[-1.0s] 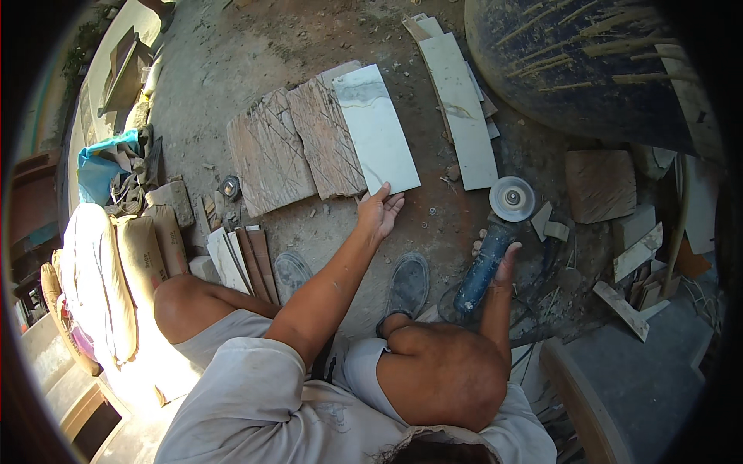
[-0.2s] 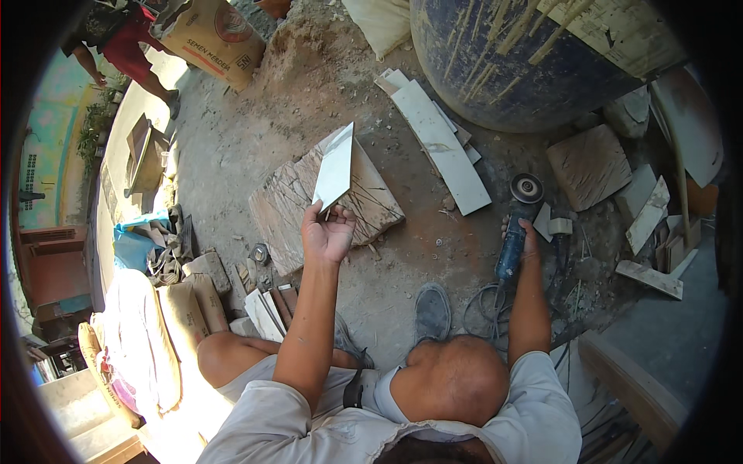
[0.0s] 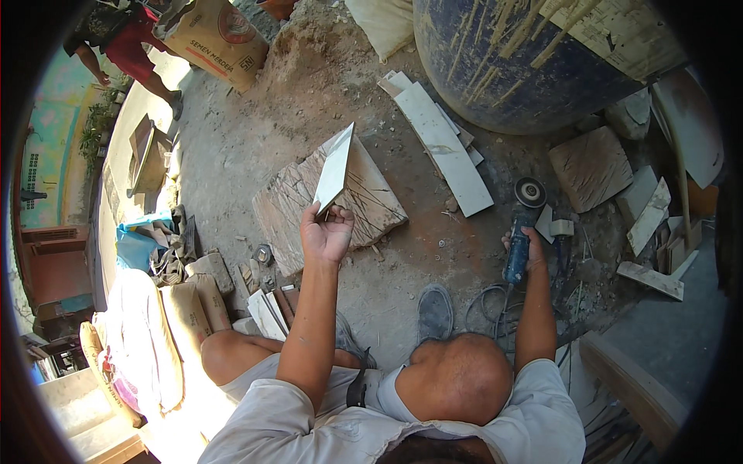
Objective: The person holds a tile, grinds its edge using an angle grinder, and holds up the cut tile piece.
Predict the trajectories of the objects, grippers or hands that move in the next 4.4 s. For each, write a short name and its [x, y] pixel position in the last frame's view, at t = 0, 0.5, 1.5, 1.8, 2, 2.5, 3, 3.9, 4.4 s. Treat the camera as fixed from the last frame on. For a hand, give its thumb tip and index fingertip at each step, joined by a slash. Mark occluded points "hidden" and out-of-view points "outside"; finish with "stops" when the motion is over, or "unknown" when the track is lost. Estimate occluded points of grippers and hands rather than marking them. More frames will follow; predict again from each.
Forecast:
white marble-patterned tile: [336, 169] [329, 172] [334, 177] [336, 177] [339, 179] [339, 185] [342, 188] [364, 189] [366, 195]
blue angle grinder: [522, 229] [527, 230] [517, 215] stops
left hand: [316, 202]/[322, 200] [314, 210]/[318, 207] [327, 218]/[336, 208] [334, 222]/[340, 211] [338, 224]/[344, 214] [338, 232]/[344, 219] [334, 240]/[339, 228] [370, 231]/[364, 225] [369, 245]/[359, 241]
right hand: [521, 228]/[513, 228] [510, 245]/[530, 244] [342, 226]/[341, 177] [353, 179]/[344, 151] [351, 146]/[348, 132] [357, 110]/[355, 111] [342, 119]/[342, 124] [369, 128]/[346, 126] [393, 144]/[363, 136]

